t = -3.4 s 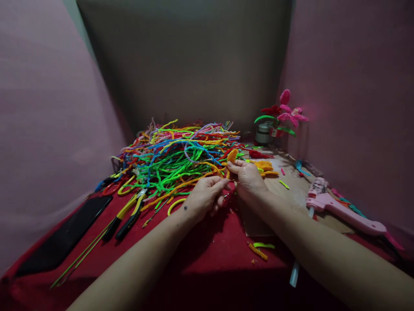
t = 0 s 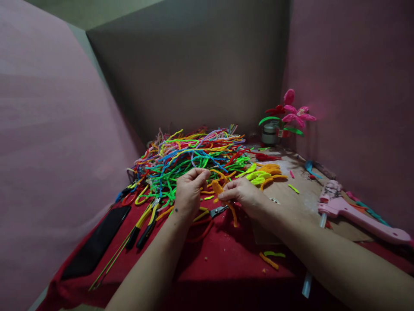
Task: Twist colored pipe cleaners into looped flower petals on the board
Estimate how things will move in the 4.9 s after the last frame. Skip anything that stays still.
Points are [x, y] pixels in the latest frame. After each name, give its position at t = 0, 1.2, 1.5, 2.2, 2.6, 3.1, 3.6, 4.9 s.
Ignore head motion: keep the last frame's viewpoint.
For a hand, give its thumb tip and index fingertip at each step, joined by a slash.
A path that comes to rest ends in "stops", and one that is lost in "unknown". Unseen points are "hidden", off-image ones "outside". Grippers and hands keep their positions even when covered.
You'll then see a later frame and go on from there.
orange pipe cleaner petal: [217, 187] [226, 176] [227, 175] [224, 178] [224, 178] [226, 178] [228, 175] [236, 169]
left hand: [210, 172]/[209, 176] [216, 188]/[216, 191] [211, 197]/[210, 196] [222, 193]/[217, 198] [215, 191]/[215, 192] [213, 191]/[214, 196] [225, 184]/[218, 194] [235, 190]/[231, 193]
right hand: [219, 196]/[225, 199] [226, 184]/[230, 187] [226, 183]/[231, 185] [226, 188]/[231, 191] [226, 187]/[232, 190] [226, 188]/[231, 191] [227, 183]/[232, 186] [230, 174]/[232, 177]

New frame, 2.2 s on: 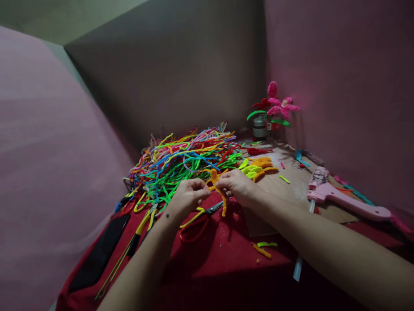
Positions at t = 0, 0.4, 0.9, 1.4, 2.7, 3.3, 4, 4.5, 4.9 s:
orange pipe cleaner petal: [214, 177] [215, 177] [216, 176] [218, 173] [225, 167] [226, 168] [221, 169] [215, 174] [210, 182]
left hand: [213, 192]/[209, 197] [207, 191]/[208, 191] [205, 191]/[207, 195] [216, 183]/[210, 193] [226, 188]/[223, 191] [227, 190]/[221, 193] [216, 182]/[212, 182] [213, 182]/[211, 184] [216, 185]/[214, 186]
right hand: [217, 187]/[221, 189] [217, 186]/[223, 188] [217, 186]/[222, 189] [218, 181]/[222, 184] [220, 173]/[222, 175] [220, 174]/[223, 177] [219, 175]/[221, 179] [213, 183]/[218, 186] [214, 195]/[218, 196]

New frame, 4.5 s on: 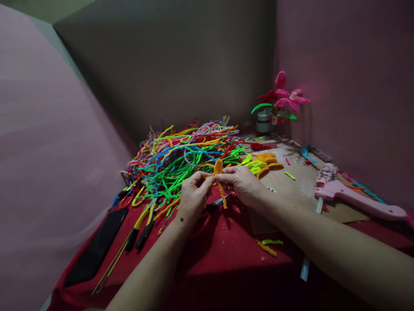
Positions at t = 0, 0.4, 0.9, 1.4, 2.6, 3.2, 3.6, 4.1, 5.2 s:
orange pipe cleaner petal: [218, 168] [212, 177] [215, 183] [218, 176] [221, 166] [219, 169] [220, 171] [220, 177] [212, 172]
scissors with red and yellow handles: [206, 211] [206, 211] [206, 211] [206, 211] [197, 198] [205, 191] [205, 194] [201, 197] [199, 209]
left hand: [216, 176]/[214, 179] [218, 180]/[216, 181] [214, 176]/[212, 176] [208, 178]/[207, 177] [190, 206]/[197, 191] [198, 199]/[204, 188] [197, 199]/[198, 198] [193, 201]/[195, 201] [217, 178]/[212, 171]
right hand: [216, 177]/[221, 181] [216, 190]/[220, 191] [215, 191]/[223, 193] [218, 185]/[226, 186] [221, 173]/[223, 174] [220, 180]/[221, 176] [217, 183]/[222, 179] [218, 184]/[223, 182] [223, 174]/[222, 169]

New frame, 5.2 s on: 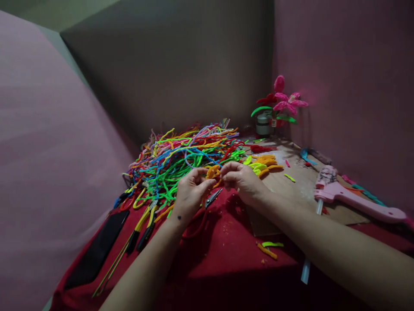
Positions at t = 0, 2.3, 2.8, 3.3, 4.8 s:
orange pipe cleaner petal: [213, 175] [270, 181] stops
long orange pipe cleaner: hidden hidden [202, 182] [204, 180] [221, 174]
left hand: [217, 180]/[212, 173] [225, 165]/[224, 171] [200, 186]/[199, 189] [191, 183]/[192, 187] [205, 185]/[208, 187]
right hand: [223, 176]/[222, 171] [210, 226]/[215, 228] [211, 224]/[219, 228] [218, 185]/[214, 186] [250, 142]/[252, 144]

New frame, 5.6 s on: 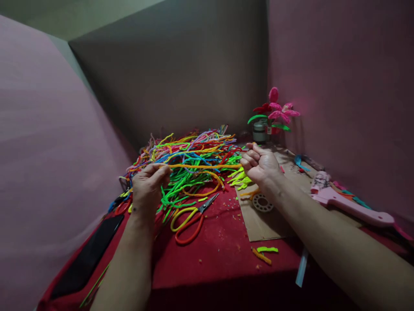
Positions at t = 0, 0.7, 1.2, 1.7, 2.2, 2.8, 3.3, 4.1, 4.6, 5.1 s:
long orange pipe cleaner: [204, 167] [203, 201] [219, 222] [204, 181] [199, 183] [199, 184] [198, 168] [190, 167] [189, 166] [194, 163]
left hand: [170, 169]/[170, 169] [193, 167]/[195, 166] [212, 175]/[218, 172] [195, 168]/[197, 169] [176, 165]/[179, 167] [179, 164]/[182, 164] [194, 169]/[195, 167] [205, 174]/[208, 177] [205, 173]/[208, 176] [212, 179]/[211, 182]
right hand: [251, 144]/[252, 146] [223, 161]/[220, 163] [212, 175]/[216, 184] [207, 186]/[212, 192] [213, 193]/[214, 203] [208, 189]/[208, 196] [212, 181]/[217, 189] [213, 188]/[213, 186] [212, 187]/[210, 191] [212, 184]/[212, 186]

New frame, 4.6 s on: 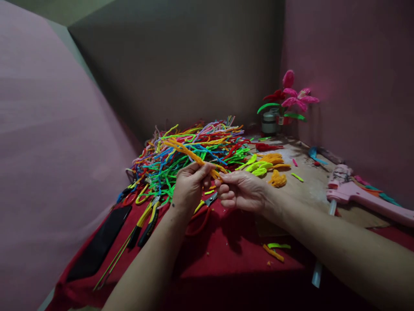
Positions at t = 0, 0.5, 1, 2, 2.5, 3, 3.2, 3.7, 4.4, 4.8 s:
long orange pipe cleaner: [195, 157] [200, 154] [200, 155] [207, 161] [210, 162] [223, 156] [224, 156] [215, 163] [214, 168] [219, 179]
left hand: [212, 165]/[215, 168] [220, 171]/[219, 174] [218, 170]/[217, 172] [215, 167]/[210, 174] [220, 170]/[214, 172] [216, 167]/[214, 168] [218, 169]/[216, 170] [221, 170]/[218, 171] [220, 175]/[224, 170] [217, 189]/[216, 193]
right hand: [219, 179]/[218, 183] [219, 176]/[219, 179] [220, 180]/[218, 177] [216, 179]/[218, 185] [217, 177]/[220, 185] [223, 167]/[226, 169] [223, 167]/[226, 169] [221, 176]/[225, 180] [223, 178]/[227, 178] [221, 187]/[225, 192]

